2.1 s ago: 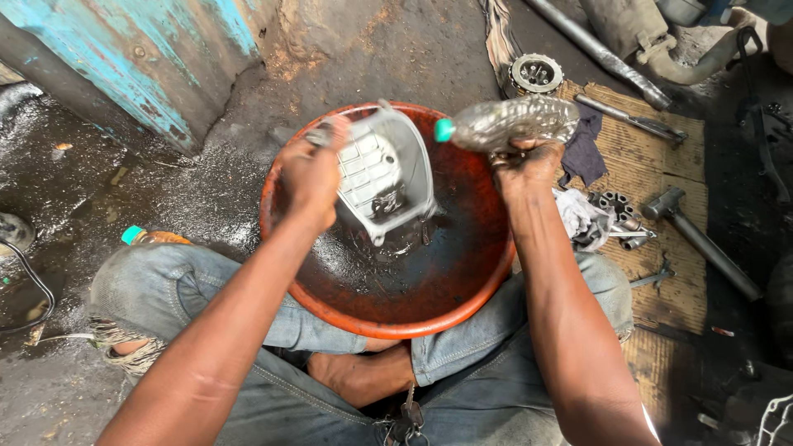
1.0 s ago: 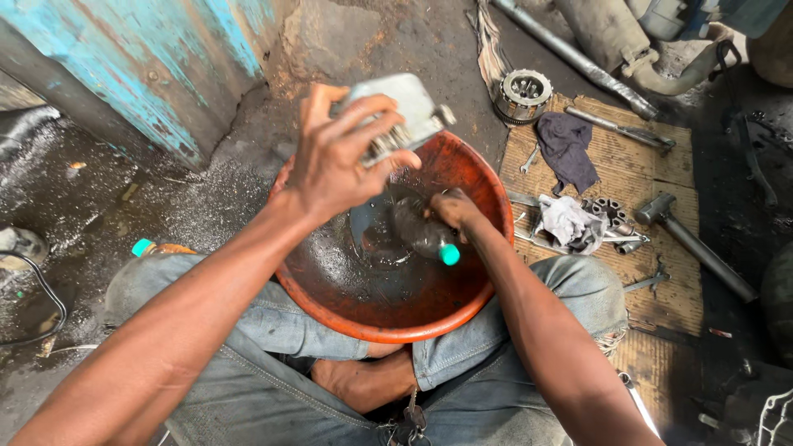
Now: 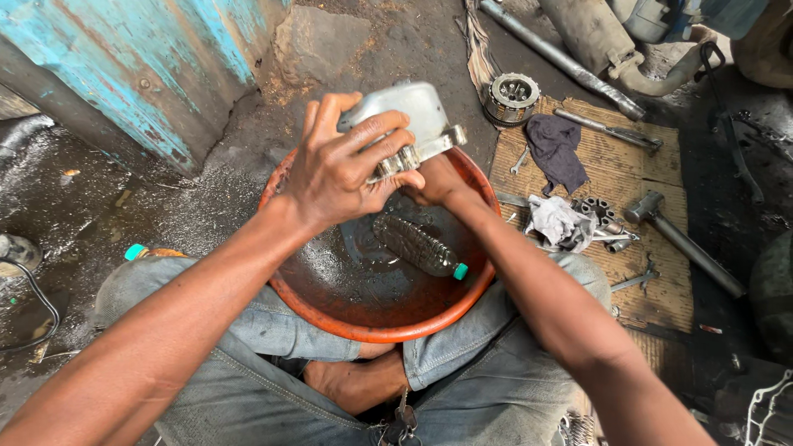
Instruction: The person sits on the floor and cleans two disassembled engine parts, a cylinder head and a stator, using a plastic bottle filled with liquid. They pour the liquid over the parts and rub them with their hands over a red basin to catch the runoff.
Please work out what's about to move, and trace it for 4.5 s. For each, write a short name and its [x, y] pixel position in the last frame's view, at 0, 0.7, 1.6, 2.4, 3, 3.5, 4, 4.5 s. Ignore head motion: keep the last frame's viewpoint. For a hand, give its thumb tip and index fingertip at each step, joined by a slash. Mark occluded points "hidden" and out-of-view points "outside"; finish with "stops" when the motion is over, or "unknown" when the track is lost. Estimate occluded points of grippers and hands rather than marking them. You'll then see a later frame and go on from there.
silver cylinder head cover: [403, 124] [403, 135] [413, 122] [564, 175] [549, 214] stops
clear plastic bottle: [416, 245] [416, 245] [416, 245] [416, 245] [416, 245] [416, 245] [416, 245] [392, 235]
round metal stator (clutch-like drum): [512, 98] [512, 98] [512, 98] [512, 98] [512, 98] [518, 58] [365, 63] [250, 154]
left hand: [423, 185]/[408, 140] [416, 200]/[408, 157] [414, 175]/[403, 136] [533, 149]/[522, 168] [484, 93]/[478, 106] [427, 92]/[428, 104] [323, 104]/[380, 128] [275, 167]/[310, 159]
right hand: [402, 185]/[402, 168] [424, 189]/[420, 179] [428, 184]/[415, 178] [575, 106]/[592, 108] [519, 99]/[515, 127] [512, 100]/[514, 113] [412, 127]/[410, 124] [413, 236]/[420, 218]

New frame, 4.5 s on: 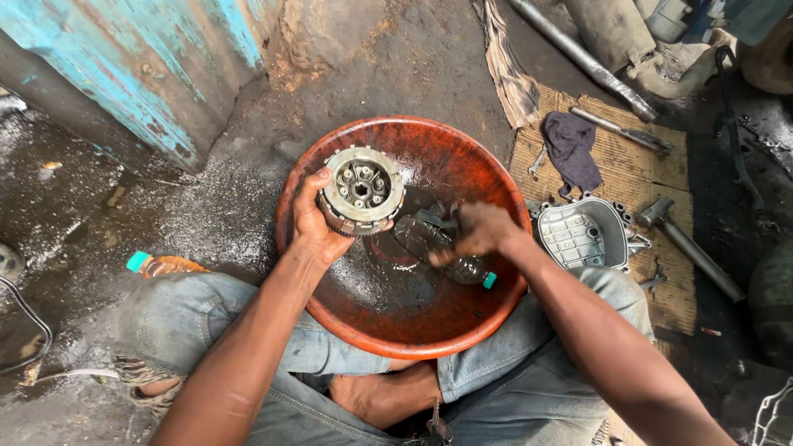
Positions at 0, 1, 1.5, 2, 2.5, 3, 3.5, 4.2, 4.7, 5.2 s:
clear plastic bottle: [436, 248] [476, 145] [483, 146] [480, 155] [477, 161] [486, 161] [509, 147] [444, 170] [432, 178] [455, 152]
round metal stator (clutch-like drum): [361, 190] [396, 226] [396, 226] [394, 228] [391, 227] [390, 223] [388, 226] [393, 243] [394, 242] [386, 232]
teal bottle cap: [488, 280] [408, 185] [411, 190] [411, 204] [416, 213] [416, 210] [438, 197] [397, 227] [398, 222] [399, 216]
left hand: [323, 177]/[354, 167] [370, 209]/[383, 209] [374, 203]/[387, 204] [371, 210]/[387, 210] [370, 207]/[383, 212] [360, 206]/[385, 213] [357, 211]/[383, 217] [383, 218]/[387, 218] [385, 216]/[389, 217] [400, 242]/[358, 190]
right hand: [448, 246]/[452, 225] [479, 139]/[473, 149] [490, 135]/[483, 145] [474, 138]/[474, 148] [467, 146]/[473, 149] [504, 120]/[496, 132] [507, 122]/[508, 132] [443, 150]/[449, 152] [436, 147]/[439, 153] [464, 109]/[458, 126]

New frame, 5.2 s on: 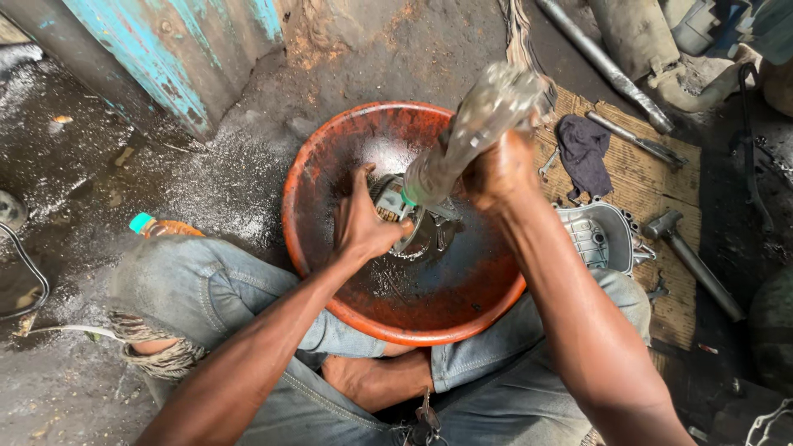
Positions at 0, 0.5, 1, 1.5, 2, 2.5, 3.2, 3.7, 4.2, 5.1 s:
clear plastic bottle: [475, 134] [479, 134] [499, 124] [518, 115] [531, 110] [533, 134] [508, 145] [468, 148] [446, 165] [452, 147]
round metal stator (clutch-like drum): [395, 211] [395, 206] [402, 202] [400, 201] [395, 191] [394, 200] [400, 221] stops
plastic bottle of orange liquid: [175, 229] [175, 229] [175, 229] [175, 229] [175, 229] [175, 229] [175, 229] [175, 229] [158, 233] [391, 174]
teal bottle cap: [409, 196] [414, 194] [429, 183] [435, 167] [445, 154] [480, 170] [464, 189] [462, 172] [445, 194] [451, 162]
left hand: [404, 224]/[366, 165] [403, 220]/[370, 154] [404, 225]/[381, 159] [400, 220]/[377, 156] [380, 191]/[361, 156] [378, 186]/[387, 183] [386, 210]/[382, 205] [239, 147]/[245, 132] [149, 212]/[142, 210] [457, 139]/[427, 103]
right hand: [489, 89]/[481, 107] [505, 93]/[491, 103] [526, 81]/[504, 98] [525, 87]/[521, 91] [549, 97]/[544, 108] [549, 141]/[541, 129] [526, 150]/[515, 132] [490, 144]/[486, 143] [463, 156]/[459, 153] [475, 143]/[465, 135]

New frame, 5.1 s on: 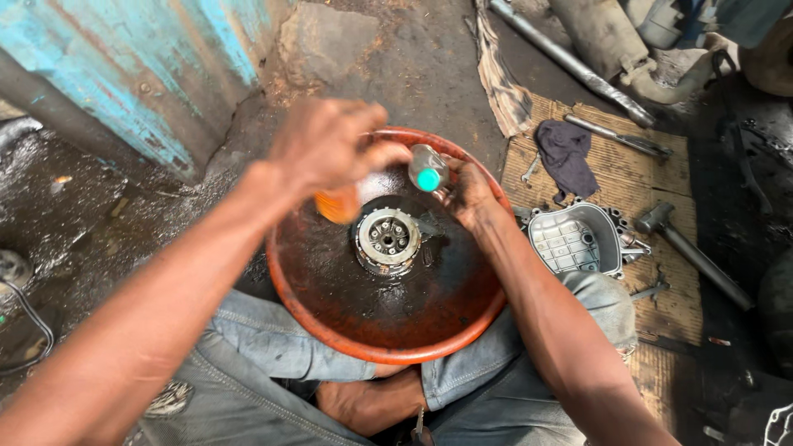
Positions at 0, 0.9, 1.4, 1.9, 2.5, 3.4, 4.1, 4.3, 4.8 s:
clear plastic bottle: [426, 166] [454, 142] [464, 143] [468, 142] [458, 158] [478, 150] [454, 164] [455, 157] [438, 150]
plastic bottle of orange liquid: [337, 196] [385, 212] [396, 210] [403, 216] [396, 214] [398, 222] [393, 221] [389, 219] [352, 210]
teal bottle cap: [428, 180] hidden hidden hidden [418, 146] [429, 150] [404, 145] [392, 140] [360, 125]
left hand: [404, 158]/[376, 130] [429, 140]/[402, 146] [439, 127]/[410, 132] [417, 118]/[394, 154] [443, 128]/[412, 152] [448, 142]/[416, 156] [425, 137]/[396, 152] [415, 132]/[385, 151] [382, 118]/[353, 136]
right hand: [447, 160]/[438, 154] [465, 143]/[456, 145] [472, 145]/[463, 143] [469, 147]/[466, 141] [449, 191]/[454, 145] [479, 173]/[482, 138] [468, 175]/[465, 150] [482, 158]/[465, 151] [424, 175]/[482, 111]

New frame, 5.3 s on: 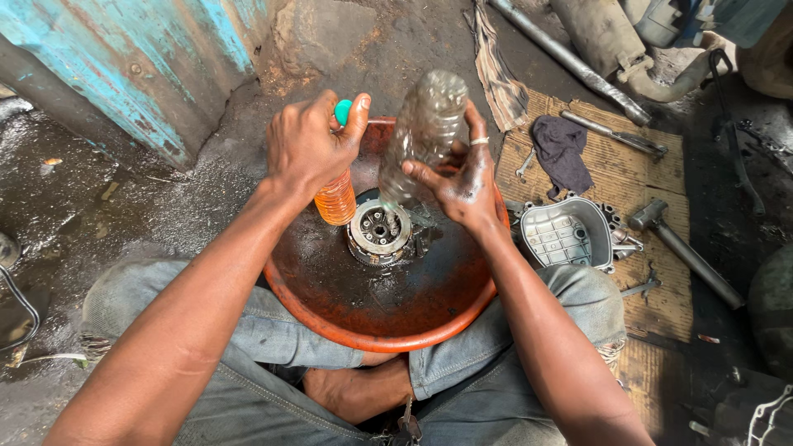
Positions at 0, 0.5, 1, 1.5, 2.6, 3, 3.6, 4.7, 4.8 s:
clear plastic bottle: [424, 139] [404, 147] [413, 166] [436, 68] [544, 123] stops
plastic bottle of orange liquid: [333, 196] [332, 196] [329, 201] [348, 206] [400, 204] [409, 195] [406, 195] [425, 188] [424, 188]
teal bottle cap: [343, 111] [338, 108] [338, 116] [370, 117] [402, 161] [411, 153] [399, 152] [370, 191] [368, 193]
teal bottle cap: hidden hidden hidden hidden hidden hidden [409, 172] [388, 218] [382, 228]
left hand: [367, 104]/[338, 125] [362, 102]/[333, 125] [362, 107]/[329, 128] [392, 115]/[364, 131] [413, 166]/[373, 166] [435, 159]/[382, 163] [429, 157]/[367, 163] [377, 225]/[370, 225] [375, 210]/[377, 200]
right hand: [410, 168]/[471, 100] [390, 182]/[437, 115] [406, 180]/[435, 137] [391, 211]/[401, 147] [381, 216]/[392, 175] [385, 199]/[405, 165] [378, 205]/[402, 168] [399, 200]/[423, 166] [399, 200]/[422, 168]

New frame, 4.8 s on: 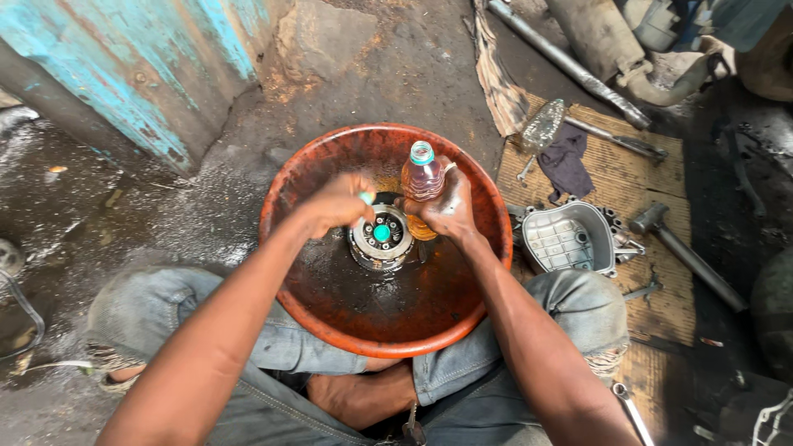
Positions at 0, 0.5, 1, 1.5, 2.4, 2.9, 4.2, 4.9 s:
plastic bottle of orange liquid: [421, 191] [405, 197] [385, 197] [378, 210] stops
teal bottle cap: [365, 197] [419, 258] [381, 284] [377, 284] [417, 170] [421, 152] [388, 165] [389, 175]
left hand: [373, 214]/[375, 204] [398, 163]/[397, 145] [392, 171]/[386, 156] [391, 183]/[384, 167] [398, 187]/[389, 166] [397, 187]/[391, 168] [406, 196]/[396, 182] [402, 201]/[400, 180]
right hand: [396, 204]/[419, 171] [383, 212]/[395, 173] [378, 238]/[393, 185] [396, 288]/[386, 279] [429, 164]/[420, 156] [413, 160]/[411, 141] [402, 177]/[379, 162] [417, 185]/[398, 169]

